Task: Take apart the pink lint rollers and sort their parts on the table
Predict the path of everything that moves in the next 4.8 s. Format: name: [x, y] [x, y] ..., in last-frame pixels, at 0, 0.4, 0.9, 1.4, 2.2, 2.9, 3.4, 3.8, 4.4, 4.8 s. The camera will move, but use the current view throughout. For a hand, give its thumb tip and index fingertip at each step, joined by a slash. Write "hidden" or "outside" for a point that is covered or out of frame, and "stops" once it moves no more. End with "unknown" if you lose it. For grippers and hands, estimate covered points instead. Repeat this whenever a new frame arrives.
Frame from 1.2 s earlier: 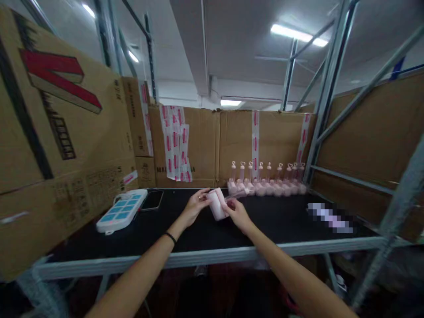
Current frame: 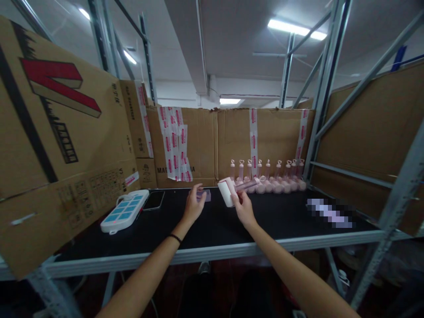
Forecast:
clear purple roller cover: [204, 195] [194, 198] stops
white lint roll: [226, 193] [213, 189] [222, 197] [224, 199] [224, 199] [227, 200] [227, 200] [214, 193] [211, 197] [216, 200]
pink roller frame: [231, 187] [218, 189] [227, 197] [226, 199] [226, 200] [229, 201] [232, 199] [223, 202] [228, 212] [225, 218]
translucent pink roller handle: [246, 185] [233, 185] hidden hidden hidden hidden hidden hidden hidden hidden
left hand: [206, 194]/[203, 185] [220, 189]/[216, 184] [227, 203]/[227, 190] [230, 205]/[229, 191] [230, 205]/[230, 194] [232, 206]/[232, 196] [231, 206]/[230, 198] [221, 191]/[216, 184] [212, 187]/[212, 186] [219, 189]/[218, 191]
right hand: [234, 195]/[234, 194] [239, 196]/[236, 202] [232, 201]/[228, 192] [233, 202]/[228, 191] [233, 202]/[230, 192] [237, 200]/[234, 193] [237, 199]/[233, 193] [228, 201]/[228, 188] [230, 200]/[233, 201] [232, 194]/[229, 189]

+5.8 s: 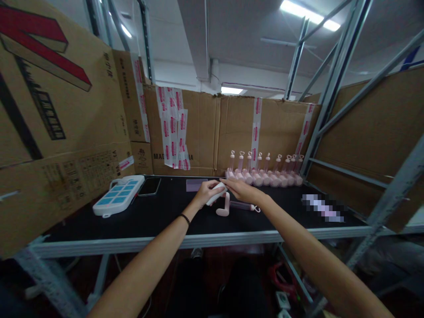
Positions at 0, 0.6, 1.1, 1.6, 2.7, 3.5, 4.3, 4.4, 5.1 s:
white lint roll: [216, 193] [216, 193] [203, 178] [205, 179] [204, 177] [204, 177] [201, 177] [200, 176] [187, 186]
round pink end cap: hidden hidden hidden hidden hidden hidden [212, 189] [211, 186] [195, 197]
left hand: [225, 188]/[224, 188] [224, 187]/[224, 186] [202, 172]/[202, 172] [205, 173]/[199, 170] [204, 171]/[199, 171] [203, 172]/[199, 171] [200, 172]/[198, 171] [200, 171]/[196, 171] [191, 187]/[186, 180]
right hand: [227, 188]/[219, 181] [228, 185]/[222, 179] [216, 184]/[216, 183] [213, 185]/[212, 184] unknown

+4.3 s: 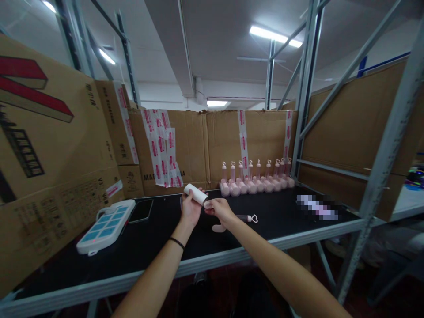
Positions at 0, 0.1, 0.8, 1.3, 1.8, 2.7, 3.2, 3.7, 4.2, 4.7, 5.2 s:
white lint roll: [195, 193] [194, 193] [181, 206] stops
pink roller frame: [219, 227] [219, 227] [219, 227] [219, 227] [223, 218] [214, 188] [213, 207] [214, 204] [223, 181] [230, 200] hidden
round pink end cap: [208, 205] [206, 202] [192, 216] [193, 213] stops
small clear-handled screwdriver: hidden hidden hidden hidden hidden hidden hidden hidden [242, 174] [252, 201] [251, 201]
left hand: [194, 189]/[191, 188] [193, 188]/[189, 189] [186, 206]/[180, 199] [188, 206]/[182, 203] [196, 210]/[196, 211] [217, 193]/[216, 192] [223, 206]/[222, 206] [219, 205]/[219, 203] [216, 192]/[220, 193] [222, 214]/[223, 206] unknown
right hand: [208, 196]/[206, 195] [207, 196]/[206, 195] [200, 208]/[203, 203] [195, 215]/[198, 209] [226, 215]/[229, 213] [281, 198]/[281, 196] [295, 204]/[301, 201] [264, 190]/[263, 192] [244, 174]/[243, 176] [247, 202]/[243, 199] [247, 203]/[242, 200]

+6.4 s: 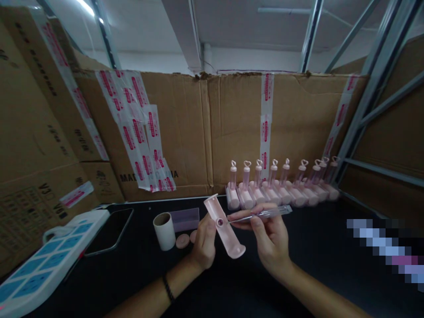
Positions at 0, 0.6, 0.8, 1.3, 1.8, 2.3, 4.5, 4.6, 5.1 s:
pink roller frame: [223, 226] [224, 244] [224, 244] [226, 244] [230, 239] [239, 233] [199, 259] [210, 260] [210, 260]
translucent pink roller handle: hidden hidden hidden hidden hidden hidden [189, 201] [189, 196] [224, 202]
pink heart-shaped handle cap: hidden hidden hidden hidden hidden hidden [198, 209] [204, 202] [218, 204]
small clear-handled screwdriver: [261, 215] [262, 218] [261, 216] [264, 216] [266, 214] [270, 211] hidden [212, 229] [255, 196]
left hand: [212, 221]/[226, 223] [217, 228]/[235, 222] [217, 229]/[234, 225] [221, 229]/[235, 223] [225, 229]/[235, 226] [239, 229]/[236, 226] [182, 179]/[191, 176] [175, 177]/[182, 178] [209, 193]/[212, 189]
right hand: [253, 218]/[255, 214] [258, 220]/[257, 217] [259, 219]/[257, 216] [259, 219]/[259, 214] [259, 216]/[259, 213] [261, 214]/[262, 211] [209, 256]/[207, 245] [209, 234]/[209, 227] [241, 191]/[241, 209]

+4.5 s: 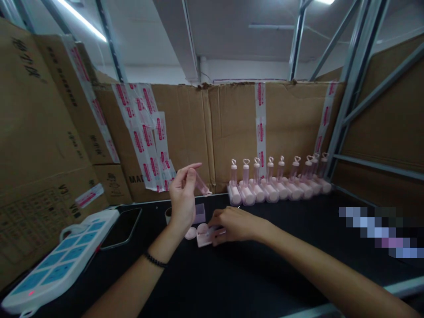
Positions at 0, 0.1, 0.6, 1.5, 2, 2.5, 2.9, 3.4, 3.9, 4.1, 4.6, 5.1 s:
pink roller frame: [209, 236] [219, 233] [219, 233] [219, 233] [228, 226] [208, 226] [186, 219] [187, 214] [178, 219] stops
translucent pink roller handle: [201, 184] [201, 181] [227, 186] hidden hidden hidden hidden hidden [170, 225] stops
round pink end cap: [191, 233] [191, 233] [191, 233] [191, 233] [191, 233] [189, 225] [187, 221] [185, 215] [183, 211] stops
round pink end cap: [203, 229] [203, 229] [203, 229] [203, 229] [203, 229] [201, 221] [195, 214] [194, 212] stops
pink heart-shaped handle cap: [208, 192] [213, 186] [224, 187] [244, 189] [245, 231] [217, 232] [199, 226] [195, 220] stops
small clear-handled screwdriver: hidden [217, 216] hidden [260, 200] [247, 219] [216, 225] [221, 213] [227, 201] [232, 191] [231, 195] [251, 215] [276, 228]
pink lint roller frame with handle: [234, 183] [234, 183] [234, 183] [234, 183] [234, 183] [234, 183] [234, 183] [234, 183] [234, 181] [231, 184] [231, 193] [231, 193]
clear purple roller cover: [235, 196] [235, 196] [235, 196] [235, 196] [235, 196] [235, 196] [235, 196] [235, 196] [233, 196] [229, 199] [231, 206] [231, 206]
white lint roll: [235, 193] [235, 193] [235, 193] [235, 193] [235, 193] [235, 193] [235, 193] [235, 193] [231, 196] [229, 196] [232, 203] [232, 203]
left hand: [194, 169]/[199, 168] [188, 167]/[193, 169] [215, 183]/[217, 181] [237, 205]/[229, 213] [229, 250]/[231, 246] [204, 243]/[209, 235] [192, 231]/[197, 225] [185, 226]/[191, 216] [224, 235]/[224, 237] [219, 227]/[221, 232] [227, 219]/[226, 215] [225, 218]/[225, 217]
right hand: [217, 240]/[214, 232] [216, 220]/[215, 216] [242, 180]/[243, 196] [248, 186]/[251, 199] [244, 231]/[247, 233] [217, 236]/[218, 231] [199, 228]/[203, 222] [196, 216]/[204, 213] [233, 192]/[235, 191] [233, 196]/[238, 195] [258, 212]/[256, 214] [240, 198]/[241, 193]

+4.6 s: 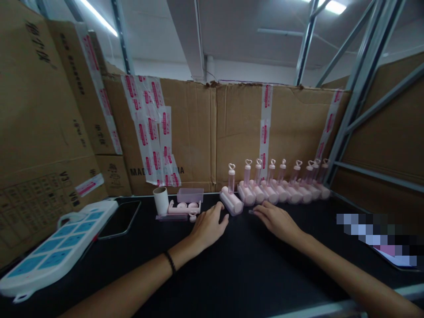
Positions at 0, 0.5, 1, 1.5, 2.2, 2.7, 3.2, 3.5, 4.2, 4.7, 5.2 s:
small clear-handled screwdriver: [253, 212] [279, 224] [279, 224] [279, 224] [279, 224] [279, 224] [279, 224] [279, 224] [279, 224] [279, 224] hidden
pink lint roller frame with handle: [231, 192] [231, 192] [229, 193] [259, 174] [251, 177] [208, 190] [227, 192] [231, 190] [232, 189] [220, 188] [223, 195]
clear purple roller cover: [231, 204] [231, 204] [221, 203] [222, 208] [232, 230] stops
white lint roll: [232, 201] [232, 201] [223, 200] [252, 177] [243, 182] [196, 192] [220, 198] [221, 195] [223, 197] [204, 185] [193, 191]
left hand: [225, 216]/[225, 213] [223, 216]/[224, 215] [221, 203]/[222, 207] [225, 209]/[214, 197] [225, 217]/[222, 199] [203, 180]/[200, 178] [228, 206]/[227, 184] [230, 204]/[231, 185] [231, 202]/[227, 186] [213, 179]/[204, 171] [191, 171]/[191, 175]
right hand: [257, 212]/[254, 214] [240, 197]/[240, 192] [232, 187]/[229, 192] [269, 167]/[262, 169] [260, 169]/[253, 171] [233, 189]/[232, 214] [229, 201]/[223, 184] [232, 197]/[225, 186] [233, 191]/[228, 184] [219, 201]/[229, 169] [227, 197]/[228, 179]

